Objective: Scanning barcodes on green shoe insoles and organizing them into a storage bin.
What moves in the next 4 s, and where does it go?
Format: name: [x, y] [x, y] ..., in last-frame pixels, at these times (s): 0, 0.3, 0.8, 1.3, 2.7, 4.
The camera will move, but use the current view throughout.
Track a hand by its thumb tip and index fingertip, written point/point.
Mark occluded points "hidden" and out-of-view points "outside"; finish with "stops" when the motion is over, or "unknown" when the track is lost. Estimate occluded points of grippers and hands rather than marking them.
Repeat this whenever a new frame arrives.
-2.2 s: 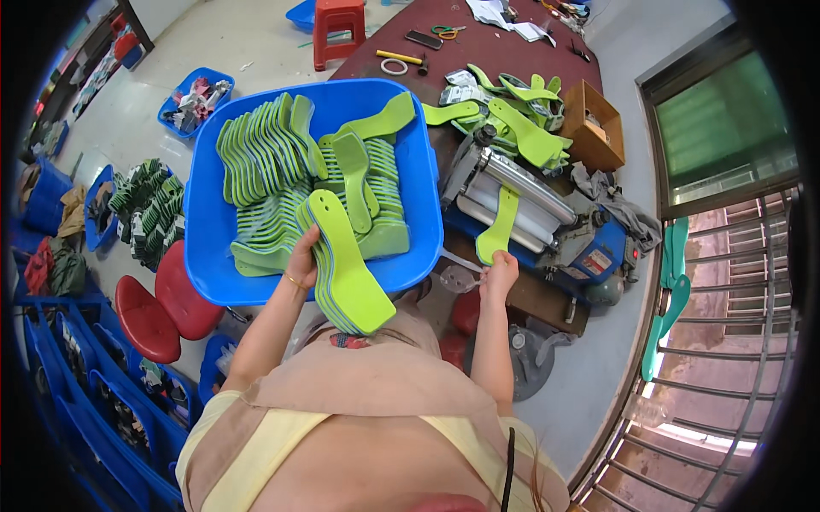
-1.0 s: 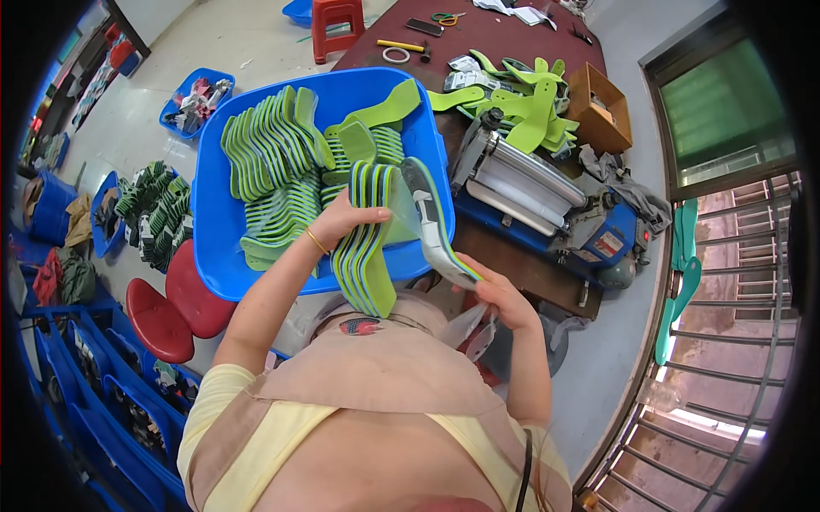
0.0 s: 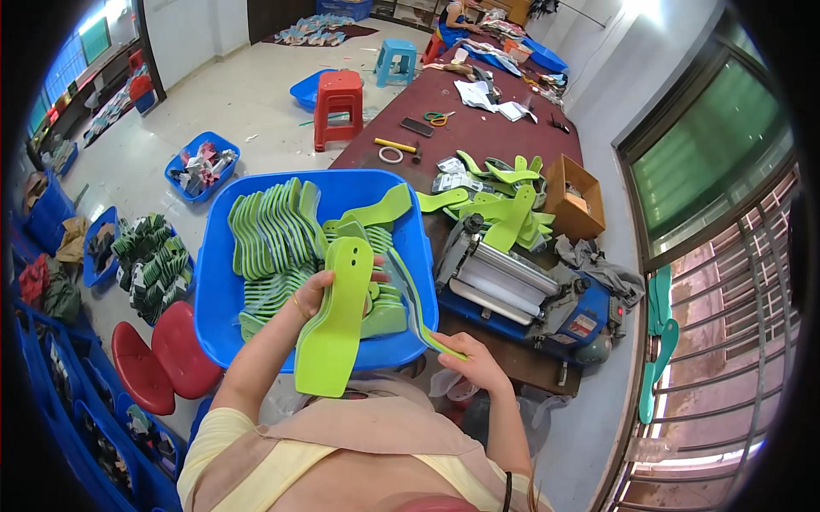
stack of green insoles: [336, 317] [330, 328] [330, 335] [333, 330] [342, 329] [316, 324]
green insole: [416, 307] [410, 321] [409, 323] [403, 321] [413, 325] [358, 360]
clear plastic film: [451, 383] [450, 393] [448, 401] [435, 401] [437, 405] hidden
left hand: [330, 274]/[380, 258] [328, 297]/[382, 278] [328, 302]/[376, 286] [331, 298]/[359, 278] [333, 284]/[369, 271] [333, 269]/[356, 284]
right hand: [439, 360]/[434, 337] [440, 369]/[429, 346] [445, 373]/[432, 356] [449, 363]/[421, 362] [451, 366]/[425, 363] [392, 406]/[381, 401]

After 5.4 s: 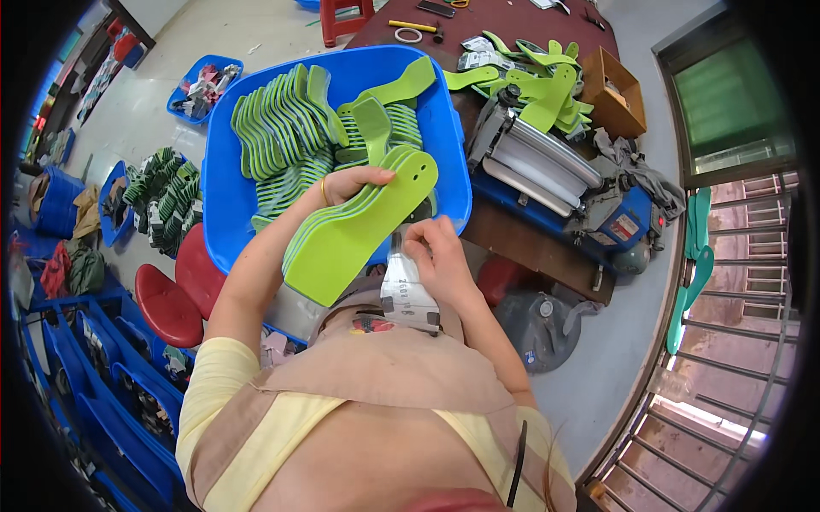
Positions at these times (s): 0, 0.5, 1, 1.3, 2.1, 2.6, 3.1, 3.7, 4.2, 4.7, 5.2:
stack of green insoles: [359, 224] [367, 219] [352, 220] [363, 211] [340, 203] [342, 176] [352, 202] [374, 184] [403, 152] [410, 199] [410, 227]
green insole: [548, 100] [548, 100] [548, 100] [548, 100] [548, 100] [548, 100] [534, 53] [554, 43] hidden hidden hidden
green insole: [410, 271] [412, 255] [404, 261] [409, 252] [517, 198] [534, 159] [534, 159] [556, 113] [597, 6] hidden hidden
green insole: hidden hidden hidden hidden hidden hidden hidden hidden hidden [433, 184] [461, 209]
left hand: [386, 171]/[410, 194] [403, 172]/[418, 191] [377, 170]/[396, 185] [376, 163]/[398, 179] [313, 150]/[355, 147] [303, 136]/[345, 123] [306, 169]/[339, 153] [330, 152]/[361, 140] [351, 119]/[373, 109] [397, 164]/[395, 153] [415, 179]/[422, 172]
right hand: [409, 244]/[411, 241] [420, 311]/[422, 302] [540, 352]/[534, 347] [450, 287]/[441, 280] [517, 215]/[514, 215] [562, 118]/[583, 109] [547, 54]/[558, 47] [525, 113]/[530, 95] [547, 43]/[547, 24] [460, 248]/[447, 218] [488, 269]/[479, 237]

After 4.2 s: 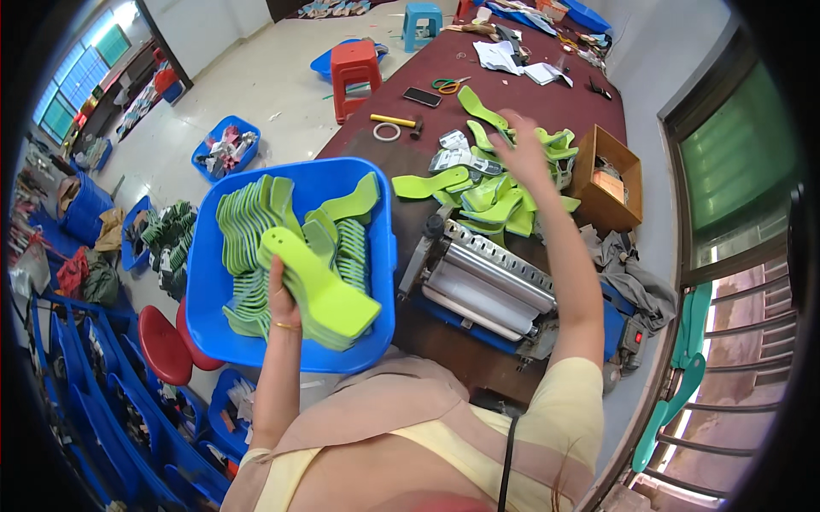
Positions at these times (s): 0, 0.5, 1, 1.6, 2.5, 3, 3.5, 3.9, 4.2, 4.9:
stack of green insoles: [318, 288] [314, 335] [310, 359] [273, 339] [317, 363] [321, 354] [306, 346] [314, 346] [250, 301] [255, 326]
green insole: hidden [309, 337] [325, 363] [471, 317] [477, 216] stops
green insole: hidden hidden hidden hidden hidden [375, 344] [411, 356] [425, 373] [546, 416] [466, 307]
clear plastic film: hidden hidden hidden hidden hidden hidden [325, 347] [338, 345] [273, 296] [276, 327]
left hand: [270, 259]/[293, 247] [303, 304]/[308, 290] [309, 323]/[326, 312] [250, 297]/[270, 298] [316, 336]/[330, 318] [326, 329]/[327, 317] [293, 320]/[288, 304] [296, 319]/[293, 303] [225, 282]/[231, 275] [229, 294]/[236, 285]
right hand: [484, 151]/[487, 125] [349, 384]/[351, 352] [375, 404]/[377, 373] [467, 336]/[489, 332] [363, 385]/[370, 359] [358, 380]/[385, 356] [387, 371]/[420, 345] [426, 383]/[443, 355] [559, 421]/[571, 394] [437, 330]/[470, 325]

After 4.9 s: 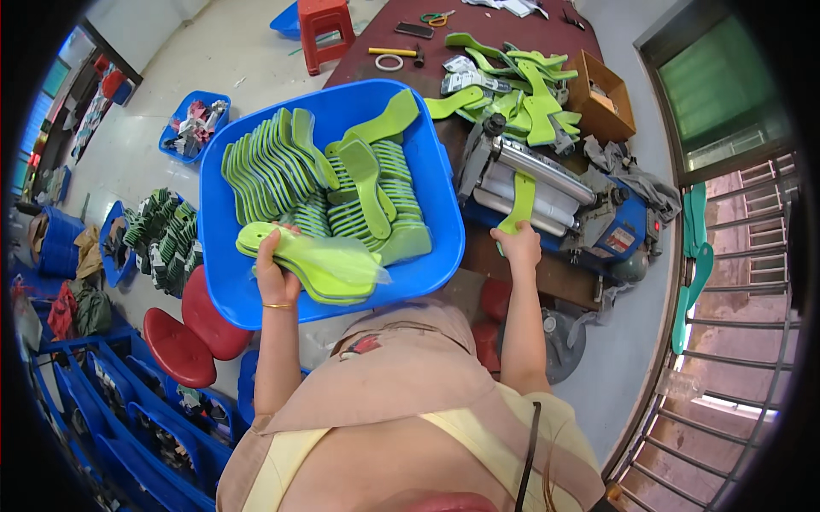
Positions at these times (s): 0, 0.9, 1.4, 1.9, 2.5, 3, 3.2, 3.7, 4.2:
stack of green insoles: [310, 264] [333, 256] [400, 267] [391, 278] [309, 260] [363, 260] [386, 265] [420, 258] [518, 245]
green insole: [520, 205] [550, 122] [550, 122] [550, 122] [550, 122] hidden hidden hidden hidden
green insole: hidden hidden [413, 276] [419, 264] [534, 213] [554, 170] stops
clear plastic film: [336, 259] [518, 190] hidden hidden hidden hidden hidden hidden hidden
left hand: [273, 232]/[276, 222] [349, 228]/[331, 203] [388, 216]/[397, 200] [389, 252]/[389, 202] [282, 206]/[275, 185] [336, 209]/[329, 178] [347, 209]/[357, 167] [285, 239]/[364, 185] [422, 252]/[423, 232]
right hand: [495, 232]/[520, 225] [587, 217]/[551, 219] [427, 313]/[430, 258] [437, 316]/[421, 282] [511, 245]/[525, 236] [443, 234]/[448, 236] [423, 294]/[409, 299] [464, 286]/[497, 285] [513, 269]/[505, 270]

